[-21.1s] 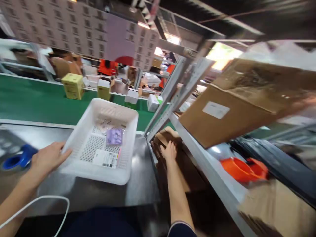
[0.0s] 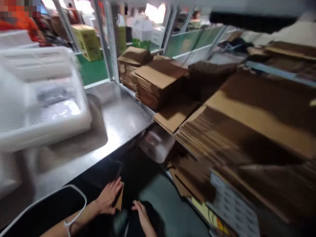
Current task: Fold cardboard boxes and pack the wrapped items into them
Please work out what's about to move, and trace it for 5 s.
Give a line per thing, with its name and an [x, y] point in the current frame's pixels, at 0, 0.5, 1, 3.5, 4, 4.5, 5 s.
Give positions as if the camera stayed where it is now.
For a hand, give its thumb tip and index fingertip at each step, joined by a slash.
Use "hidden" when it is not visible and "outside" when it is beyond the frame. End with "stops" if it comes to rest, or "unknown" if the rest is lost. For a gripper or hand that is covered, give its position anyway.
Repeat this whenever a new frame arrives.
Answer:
small flat cardboard piece: hidden [90, 182] outside outside stops
small brown cardboard box: hidden hidden hidden hidden [141, 35] outside outside
right hand: [130, 203]/[125, 208] [77, 202]/[83, 187] unknown

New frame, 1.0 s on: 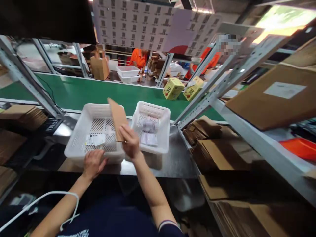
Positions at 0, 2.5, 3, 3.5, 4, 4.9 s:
small flat cardboard piece: [118, 119] [108, 131] stops
small brown cardboard box: hidden hidden [230, 158] [178, 151] [174, 141] [163, 141]
left hand: [106, 156]/[104, 151] [147, 136]/[142, 131] [172, 145]/[169, 138] [165, 141]/[157, 136] [161, 142]/[151, 139] [152, 143]/[147, 131]
right hand: [122, 140]/[118, 131] [233, 138]/[239, 138] [230, 166]/[227, 157] [203, 152]/[200, 156] [197, 148]/[202, 141] unknown

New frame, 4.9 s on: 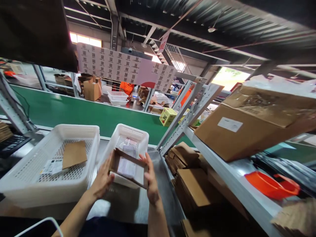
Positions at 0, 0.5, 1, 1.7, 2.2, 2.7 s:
small brown cardboard box: [129, 169] [125, 169] [130, 168] [132, 169] [107, 156] [86, 145]
left hand: [115, 171]/[115, 155] [116, 158]/[113, 146] [117, 152]/[119, 148] [124, 159]/[128, 159] unknown

